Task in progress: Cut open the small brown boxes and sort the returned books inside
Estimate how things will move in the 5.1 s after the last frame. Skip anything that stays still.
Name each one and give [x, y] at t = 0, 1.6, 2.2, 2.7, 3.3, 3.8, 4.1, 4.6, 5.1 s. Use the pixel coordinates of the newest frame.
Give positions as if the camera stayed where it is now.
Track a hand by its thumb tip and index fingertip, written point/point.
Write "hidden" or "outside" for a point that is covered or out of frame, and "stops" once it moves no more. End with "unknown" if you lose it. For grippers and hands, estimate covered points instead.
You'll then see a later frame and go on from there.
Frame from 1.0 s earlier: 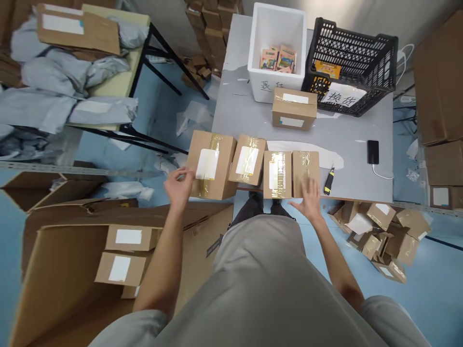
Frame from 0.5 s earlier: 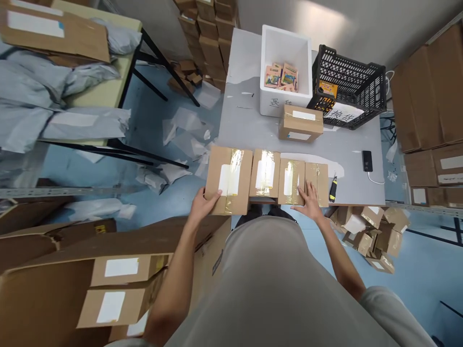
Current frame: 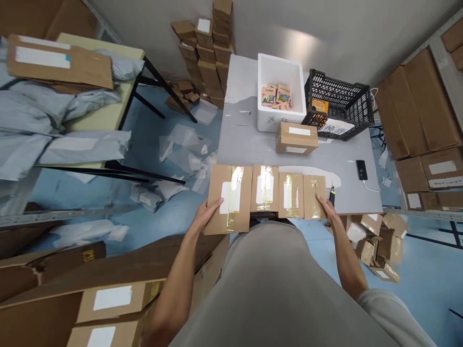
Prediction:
large brown box with white label: [229, 199] [246, 162] [246, 162] [246, 166] [248, 154] [249, 144] [251, 141] stops
medium brown box with white label: [265, 188] [277, 161] [277, 161] [270, 167] [272, 153] [273, 141] [276, 142] [289, 146] [289, 146]
narrow brown box with white label: [291, 195] [318, 162] [318, 162] [304, 179] [303, 168] [303, 157] [303, 156] [305, 146] [305, 146]
plain taped brown box: hidden [333, 160] [333, 160] [325, 169] [326, 160] [325, 148] stops
small oblong brown box with several labels: [297, 139] [298, 129] [300, 152] [297, 158] [298, 147] [297, 137] [297, 134] [298, 128] [298, 168]

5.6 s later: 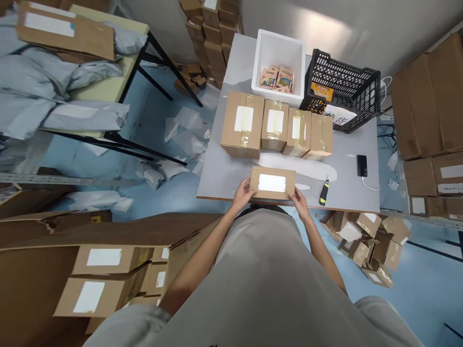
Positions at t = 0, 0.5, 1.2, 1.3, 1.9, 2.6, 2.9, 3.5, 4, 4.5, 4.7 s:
left hand: [255, 190]/[250, 177] [248, 205]/[249, 195] [249, 199]/[247, 186] [249, 199]/[247, 186] [248, 201]/[248, 190] [254, 195]/[254, 185] [250, 196]/[253, 190] [252, 185]/[253, 178] [251, 192]/[252, 183] [256, 198]/[256, 185] [260, 196]/[259, 187]
right hand: [291, 193]/[292, 184] [292, 200]/[293, 197] [297, 195]/[298, 188] [299, 197]/[297, 190] [290, 209]/[290, 202] [295, 191]/[296, 185] [294, 194]/[294, 190] [304, 187]/[301, 183] [303, 188]/[299, 186] unknown

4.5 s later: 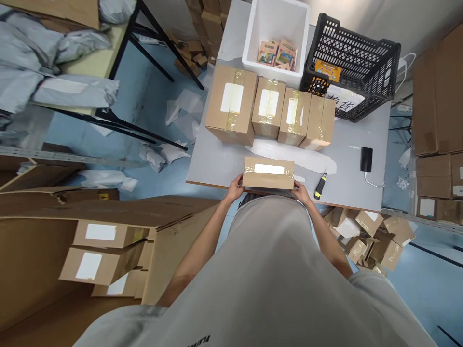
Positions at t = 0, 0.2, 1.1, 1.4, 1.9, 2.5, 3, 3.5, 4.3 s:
small oblong brown box with several labels: [268, 173] [269, 172] [274, 170] [275, 170] [269, 173] [284, 176] [272, 174] [285, 177] [267, 172]
left hand: [246, 187]/[248, 174] [249, 185]/[250, 175] [252, 183]/[252, 180] [250, 172]/[249, 170] [244, 168]/[244, 171] [264, 171]/[263, 171] [258, 171]/[255, 168] [261, 168]/[259, 172] [248, 169]/[245, 170]

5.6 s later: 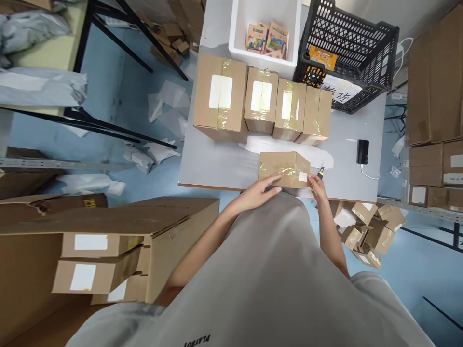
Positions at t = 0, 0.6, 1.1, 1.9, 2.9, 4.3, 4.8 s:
large brown box with white label: [221, 97] [221, 97] [221, 97] [221, 97] [219, 96] [251, 107] [251, 107]
medium brown box with white label: [260, 100] [260, 100] [260, 100] [260, 100] [260, 100] [288, 103] [288, 103]
narrow brown box with white label: [289, 109] [289, 109] [289, 109] [289, 109] [289, 108] [313, 110] [313, 110]
plain taped brown box: [316, 115] [316, 115] [316, 115] [316, 115] [316, 114] [338, 115] [338, 115]
small oblong brown box with several labels: [284, 170] [280, 163] [267, 171] [291, 172] [270, 173] stops
left hand: [282, 188]/[284, 175] [260, 169]/[255, 168] [242, 166]/[246, 164] [267, 166]/[265, 170] [213, 104]/[204, 102] [232, 139]/[228, 138] [257, 170]/[243, 157]
right hand: [307, 174]/[307, 176] [300, 167]/[302, 161] [279, 177]/[283, 164] [313, 174]/[312, 170] [312, 124]/[319, 123] unknown

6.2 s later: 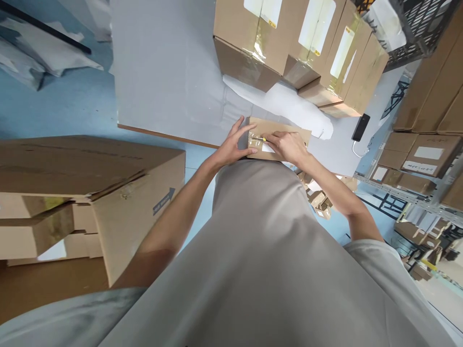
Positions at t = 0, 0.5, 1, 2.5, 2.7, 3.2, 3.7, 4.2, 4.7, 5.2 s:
small oblong brown box with several labels: [278, 140] [278, 140] [280, 142] [258, 142] [273, 137] [292, 136] stops
black and yellow utility knife: [265, 141] [257, 137] [265, 141] [304, 154] [319, 151] [339, 145] [295, 152] [285, 149] [279, 149] [278, 149]
left hand: [257, 153]/[255, 125] [255, 152]/[252, 124] [259, 151]/[254, 124] [217, 139]/[212, 116] [234, 139]/[231, 117] [260, 122]/[262, 112] [272, 126]/[268, 118] stops
right hand: [265, 142]/[263, 137] [268, 141]/[260, 137] [265, 140]/[263, 139] [290, 146]/[287, 148] [304, 140]/[299, 143] [323, 136]/[319, 140] [289, 156]/[285, 151] [279, 150]/[274, 152] [275, 153]/[273, 148] [274, 154]/[271, 151]

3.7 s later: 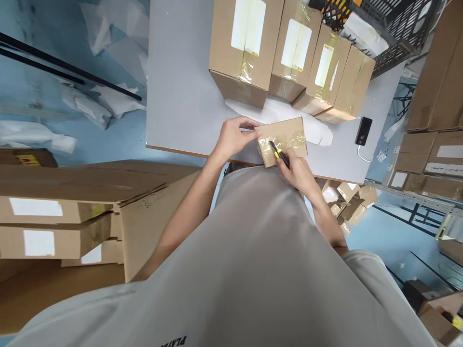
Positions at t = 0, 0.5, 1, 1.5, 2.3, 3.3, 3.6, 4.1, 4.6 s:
black and yellow utility knife: [279, 154] [269, 151] [265, 153] [264, 153] [260, 159] [305, 158] [304, 156] [308, 150] [304, 152]
left hand: [262, 134]/[258, 127] [261, 134]/[258, 126] [261, 135]/[258, 128] [263, 135]/[259, 128] [258, 134]/[261, 129] [262, 146]/[260, 129] [264, 141]/[258, 128] [301, 145]/[302, 142] [299, 159]/[303, 142]
right hand: [278, 160]/[277, 156] [267, 154]/[265, 157] [264, 157]/[265, 154] [264, 158]/[263, 157] [261, 169]/[262, 167] [303, 161]/[303, 155] [303, 160]/[301, 153] [310, 154]/[303, 144] [305, 155]/[302, 146]

